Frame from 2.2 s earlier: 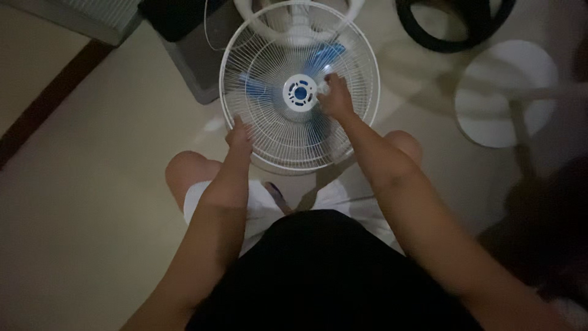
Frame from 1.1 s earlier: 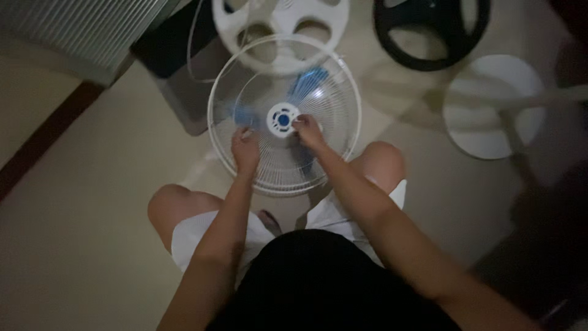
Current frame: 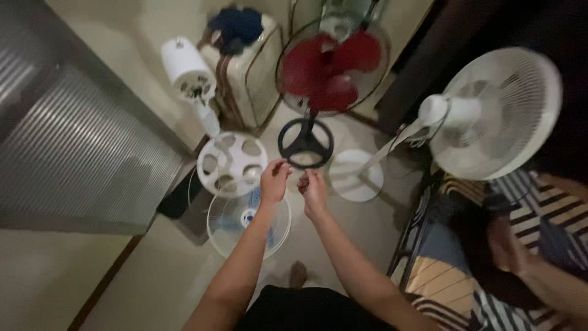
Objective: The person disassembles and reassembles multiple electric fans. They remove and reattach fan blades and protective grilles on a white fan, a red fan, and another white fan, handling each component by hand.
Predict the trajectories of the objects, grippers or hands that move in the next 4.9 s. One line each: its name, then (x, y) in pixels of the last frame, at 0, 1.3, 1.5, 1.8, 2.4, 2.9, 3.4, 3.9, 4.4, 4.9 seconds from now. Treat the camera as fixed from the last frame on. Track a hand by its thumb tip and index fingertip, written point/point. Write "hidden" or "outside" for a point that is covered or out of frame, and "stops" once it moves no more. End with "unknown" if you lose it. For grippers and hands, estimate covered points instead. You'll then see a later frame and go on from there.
black wire front fan grille: (333, 70) (365, 40) (362, 40) (360, 39) (355, 42) (356, 45) (352, 52) (366, 32) (348, 44) (343, 55)
left hand: (286, 166)/(287, 163) outside outside outside outside outside outside outside (288, 30)/(283, 39) (277, 64)/(278, 75)
right hand: (309, 171)/(306, 174) outside outside outside (401, 17)/(394, 24) (399, 24)/(395, 30) (398, 32)/(392, 38) outside outside outside

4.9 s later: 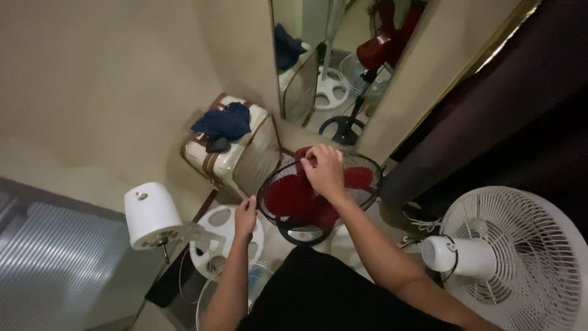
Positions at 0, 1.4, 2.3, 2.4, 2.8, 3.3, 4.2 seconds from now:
black wire front fan grille: (318, 199) (326, 195) (347, 162) (349, 162) (356, 161) stops
left hand: (253, 198)/(256, 203) (327, 172)/(324, 153) (350, 139)/(335, 115) (352, 135)/(337, 113) (358, 133)/(343, 113) (361, 133)/(344, 112) (273, 163)/(268, 164)
right hand: (303, 160)/(309, 157) (384, 154)/(387, 154) (375, 181)/(375, 178) (376, 178)/(374, 173) (375, 156)/(361, 156) (378, 168)/(366, 166) (391, 149)/(397, 144)

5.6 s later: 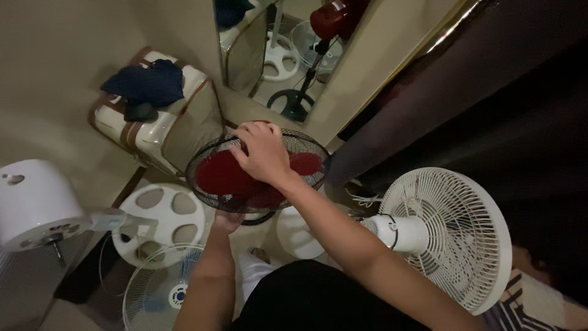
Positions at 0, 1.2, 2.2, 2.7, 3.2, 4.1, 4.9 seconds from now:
black wire front fan grille: (257, 181) (255, 184) (285, 209) (278, 212) (279, 208) (278, 212) (273, 215)
left hand: (230, 192)/(238, 187) (225, 196)/(224, 197) (192, 190)/(192, 182) (191, 193)/(193, 192) (189, 190)/(193, 186) (186, 194)/(190, 195) (177, 205)/(179, 204)
right hand: (232, 148)/(235, 131) (233, 148)/(236, 134) (361, 190)/(363, 183) (354, 187)/(353, 184) (355, 186)/(352, 185) (354, 184)/(350, 186) (350, 194)/(347, 192)

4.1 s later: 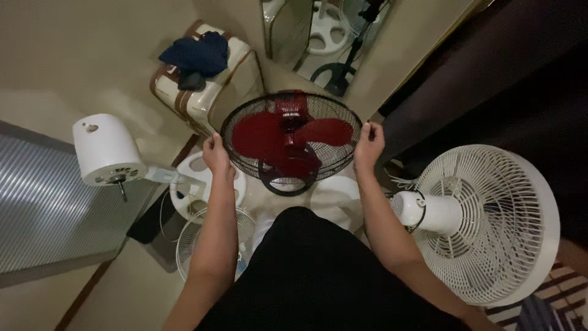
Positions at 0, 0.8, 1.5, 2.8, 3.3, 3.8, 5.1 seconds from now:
black wire front fan grille: (291, 149) (287, 152) (266, 255) (289, 265) (305, 241) (302, 239) outside
left hand: (215, 134)/(219, 136) (208, 143)/(211, 143) (198, 207)/(204, 208) (261, 305)/(255, 295) (280, 289)/(280, 285) (284, 284)/(287, 281) (264, 263)/(269, 253)
right hand: (367, 124)/(364, 127) (364, 134)/(362, 133) (337, 223)/(333, 226) (325, 303)/(326, 297) (321, 270)/(330, 265) (320, 260)/(321, 260) (300, 238)/(288, 241)

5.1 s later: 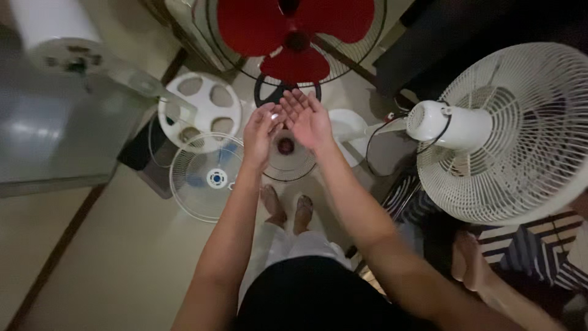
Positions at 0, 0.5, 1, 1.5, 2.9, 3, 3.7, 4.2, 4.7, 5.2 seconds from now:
red three-blade fan propeller: (296, 37) (296, 37) (317, 94) (312, 98) (313, 86) (313, 86) (309, 85) (309, 80) (311, 73) (295, 59)
dark round blade cap: (296, 42) (296, 42) (292, 66) (289, 87) (298, 74) (298, 73) (296, 72) (295, 67) (302, 59) (299, 48)
left hand: (267, 116)/(273, 108) (291, 107)/(292, 102) (324, 83)/(318, 70) (323, 76)/(317, 64) (271, 71)/(267, 72) (270, 70)/(267, 72) (268, 70)/(264, 70) (267, 69)/(264, 69) (265, 62)/(263, 65) (249, 57)/(248, 60)
right hand: (311, 96)/(296, 97) (321, 91)/(303, 97) (298, 90)/(285, 102) (293, 93)/(286, 110) (313, 85)/(309, 92) (319, 87)/(304, 92) (307, 87)/(308, 94) (304, 80)/(306, 90) (305, 69)/(306, 81) (300, 61)/(293, 73)

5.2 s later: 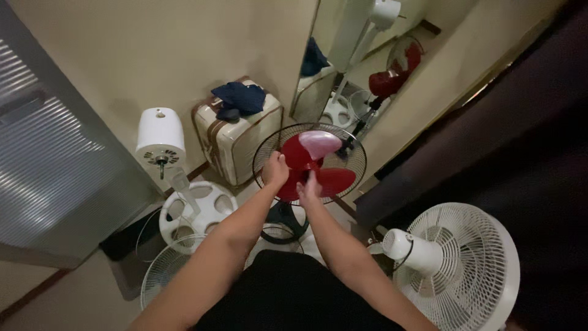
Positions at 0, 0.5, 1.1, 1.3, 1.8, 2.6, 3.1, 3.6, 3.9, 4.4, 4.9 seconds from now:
right hand: (312, 170)/(305, 177) (312, 171)/(306, 178) (309, 172)/(306, 179) (301, 174)/(310, 180) (305, 176)/(307, 181) (315, 180)/(305, 180) (310, 174)/(305, 179) (314, 180)/(304, 177) (313, 177)/(306, 179) (314, 183)/(300, 184) (310, 178)/(304, 180)

